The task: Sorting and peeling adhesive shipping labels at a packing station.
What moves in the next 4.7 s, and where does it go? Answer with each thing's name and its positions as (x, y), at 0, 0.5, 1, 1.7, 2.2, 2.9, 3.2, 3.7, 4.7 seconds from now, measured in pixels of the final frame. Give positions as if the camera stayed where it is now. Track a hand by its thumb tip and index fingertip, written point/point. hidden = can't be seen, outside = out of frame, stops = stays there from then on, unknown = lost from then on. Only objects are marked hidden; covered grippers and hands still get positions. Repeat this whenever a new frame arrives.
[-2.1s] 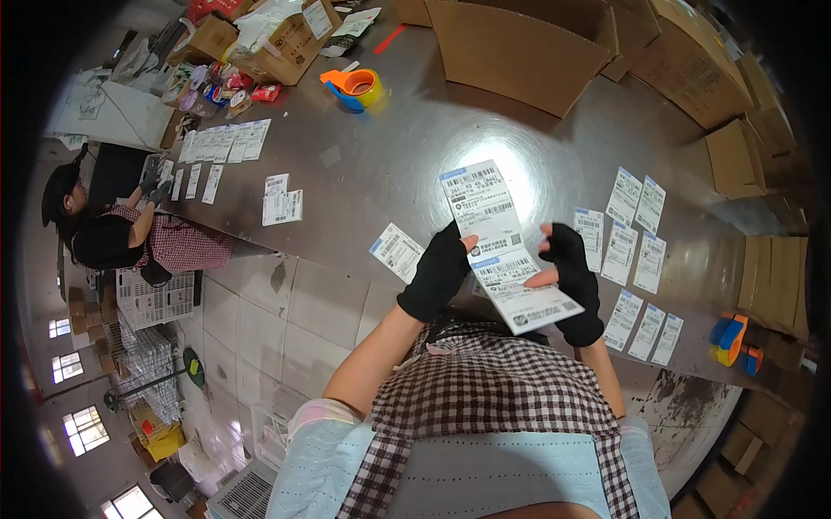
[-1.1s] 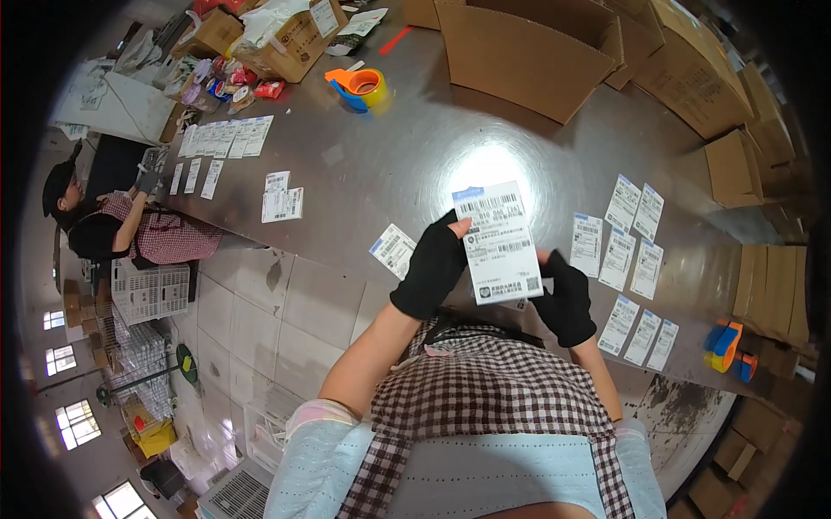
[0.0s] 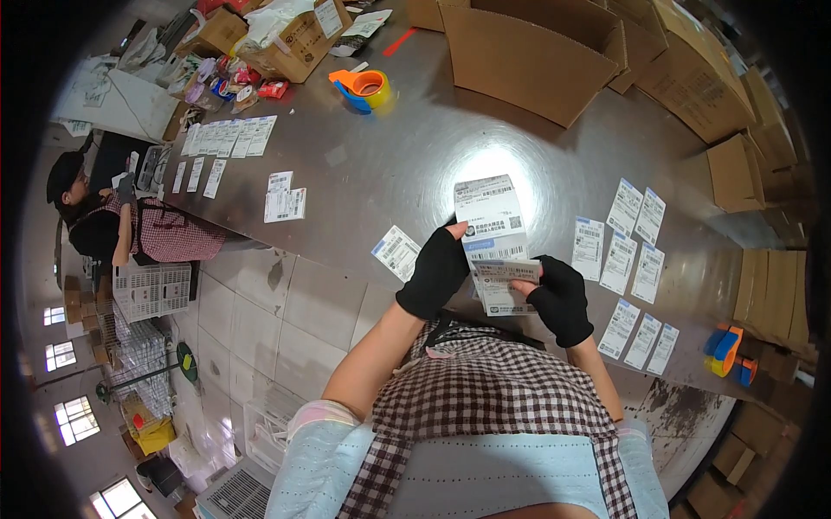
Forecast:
folded strip of white shipping labels: (497, 250) (502, 242) (503, 271) (499, 259) (500, 246) (493, 259) (506, 260) (492, 258) (494, 261)
left hand: (460, 221)/(486, 218) (463, 219)/(489, 207) (476, 233)/(490, 213) (459, 228)/(489, 222) (467, 231)/(489, 216) (469, 234)/(479, 216) (474, 252)/(488, 232) (465, 242)/(483, 234) (467, 238)/(476, 215)
right hand: (518, 285)/(520, 277) (528, 293)/(524, 270) (526, 304)/(527, 291) (509, 285)/(510, 269) (524, 297)/(521, 278) (521, 317)/(524, 305) (522, 285)/(526, 276) (502, 293)/(499, 273) (516, 310)/(523, 294)

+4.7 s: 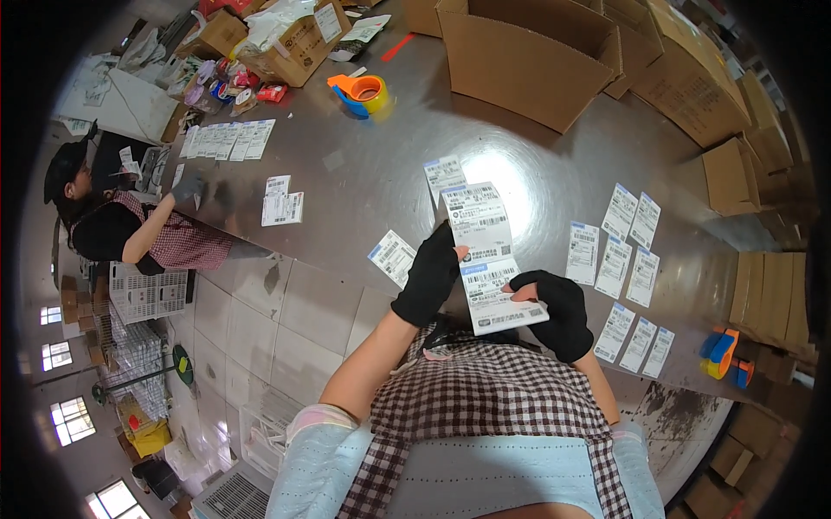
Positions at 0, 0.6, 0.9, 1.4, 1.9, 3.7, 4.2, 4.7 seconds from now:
folded strip of white shipping labels: (490, 265) (488, 262) (481, 246) (480, 261) (482, 263) (505, 168) (432, 186) (426, 194)
single white shipping label: hidden hidden hidden (456, 201) (454, 202) (367, 278) (411, 269) (412, 270)
left hand: (463, 243)/(472, 219) (468, 244)/(485, 236) (456, 240)/(475, 228) (458, 235)/(470, 217) (458, 236)/(467, 215) (350, 257)/(348, 273) (431, 302)/(405, 265) (442, 302)/(412, 257)
right hand: (511, 313)/(518, 298) (498, 291)/(497, 269) (512, 297)/(508, 271) (501, 319)/(513, 297) (504, 319)/(516, 301) (485, 156)/(483, 164) (435, 174)/(438, 160) (432, 185)/(432, 167)

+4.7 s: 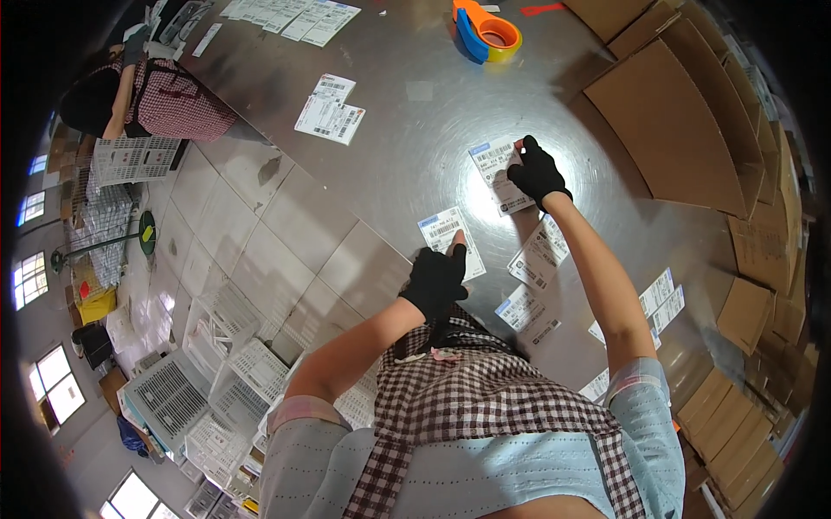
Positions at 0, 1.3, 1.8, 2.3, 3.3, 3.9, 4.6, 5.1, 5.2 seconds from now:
single white shipping label: (451, 241) (471, 263) (509, 271) (576, 310) (636, 347) (631, 339) (638, 343) stops
folded white shipping labels: hidden (548, 240) (548, 240) (548, 240) (548, 240) (548, 240) (545, 244) (565, 282) (561, 284)
left hand: (467, 285)/(457, 229) (436, 186)/(441, 178) (480, 235)/(467, 241) (521, 238)/(518, 240) (497, 257)/(513, 242) (495, 242)/(506, 230) (502, 255)/(514, 249) (517, 270)/(517, 276) (517, 273)/(516, 278)
right hand: (511, 168)/(517, 149) (490, 270)/(495, 277) (520, 281)/(518, 284) (576, 328)/(575, 332) (629, 360)/(626, 361) (624, 346)/(631, 355) (542, 260)/(518, 259) (554, 292)/(546, 277) (551, 294)/(544, 278)

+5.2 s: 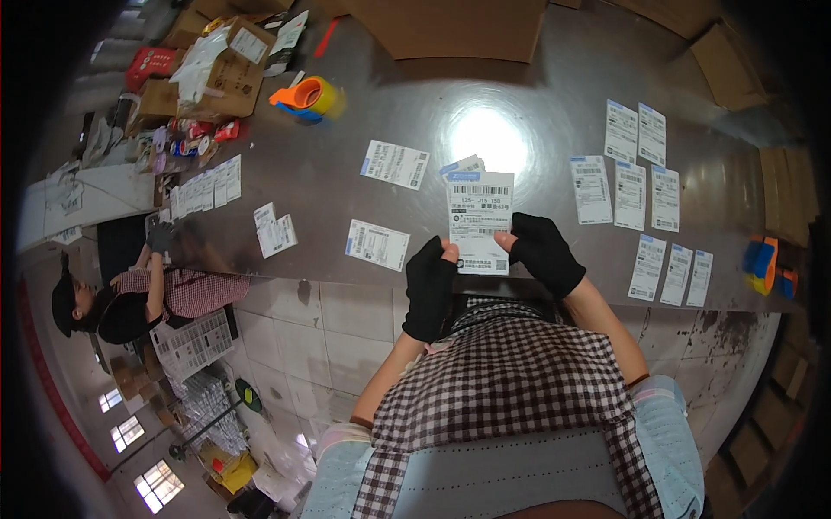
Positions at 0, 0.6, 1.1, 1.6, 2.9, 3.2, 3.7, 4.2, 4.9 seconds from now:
folded white shipping labels: (480, 223) (391, 173) (393, 166) stops
folded strip of white shipping labels: hidden (474, 195) (474, 195) (476, 194) (479, 215) (479, 219) (484, 203) (490, 221) (481, 238)
left hand: (451, 244)/(462, 246) (400, 199)/(404, 207) (420, 193)/(413, 195) (480, 232)/(474, 220) (432, 191)/(463, 168) (441, 196)/(460, 164) (446, 193)/(469, 171) (454, 215)/(463, 184) (396, 214)/(437, 188)
right hand: (500, 234)/(491, 224) (509, 221)/(504, 214) (503, 215)/(512, 201) (520, 219)/(525, 212) (517, 272)/(507, 258) (518, 276)/(509, 256) (528, 257)/(518, 227) (530, 274)/(523, 265) (507, 245)/(506, 244)

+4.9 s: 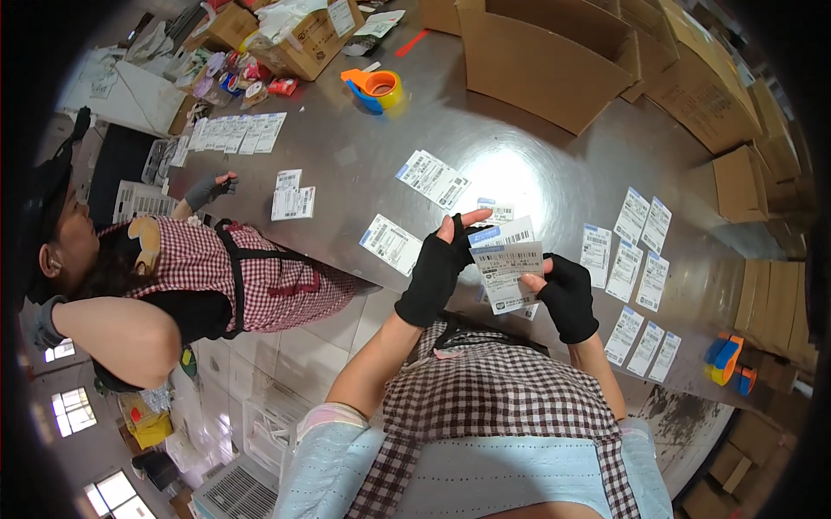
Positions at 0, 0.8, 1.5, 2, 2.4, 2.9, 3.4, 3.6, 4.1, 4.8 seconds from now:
folded strip of white shipping labels: (506, 265) (435, 179) stops
folded strip of white shipping labels: (496, 211) (495, 245) (508, 251) (516, 276) (520, 259) (520, 258) (520, 249) (530, 287) (530, 270) (517, 263)
left hand: (449, 216)/(485, 209) (482, 271)/(485, 252) (489, 288)/(487, 275) (486, 233)/(515, 230) (492, 217)/(519, 212) (499, 216)/(520, 203) (509, 222)/(528, 219) (519, 256)/(529, 243) (506, 254)/(513, 233) (490, 231)/(511, 221)
right hand: (527, 276)/(526, 276) (468, 179)/(472, 149) (519, 256)/(505, 254) (532, 295)/(522, 282) (535, 310)/(527, 295) (533, 312)/(529, 289) (540, 304)/(541, 278) (545, 306)/(552, 284) (545, 312)/(552, 295) (532, 311)/(532, 294)

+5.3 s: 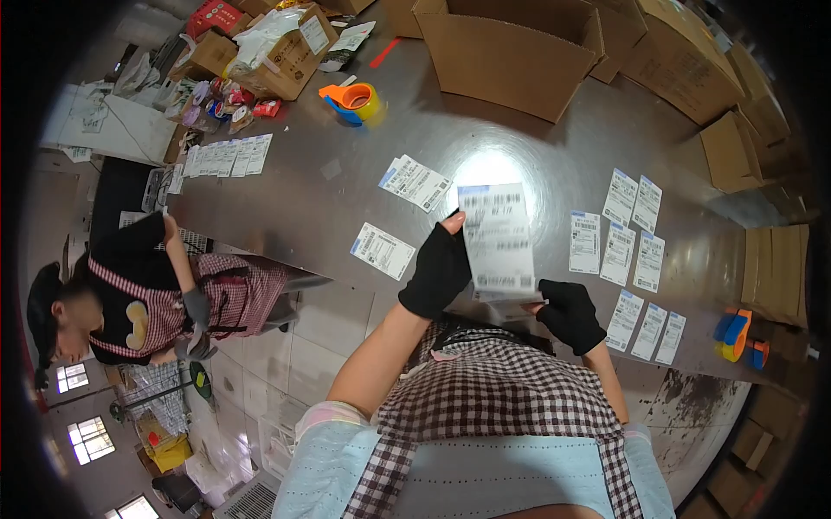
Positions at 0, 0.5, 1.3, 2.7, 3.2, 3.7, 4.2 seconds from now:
folded strip of white shipping labels: (499, 245) (512, 277) (498, 255) (512, 242) (507, 251) (509, 257) (510, 266)
left hand: (465, 218)/(491, 209) (486, 236)/(499, 217) (467, 231)/(493, 224) (489, 257)/(495, 237) (476, 231)/(500, 223) (480, 237)/(497, 220) (467, 223)/(478, 206)
right hand: (538, 308)/(533, 289) (530, 310)/(534, 294) (519, 294)/(520, 291) (538, 280)/(541, 264) (522, 291)/(523, 278) (529, 291)/(530, 271) (539, 309)/(537, 284)

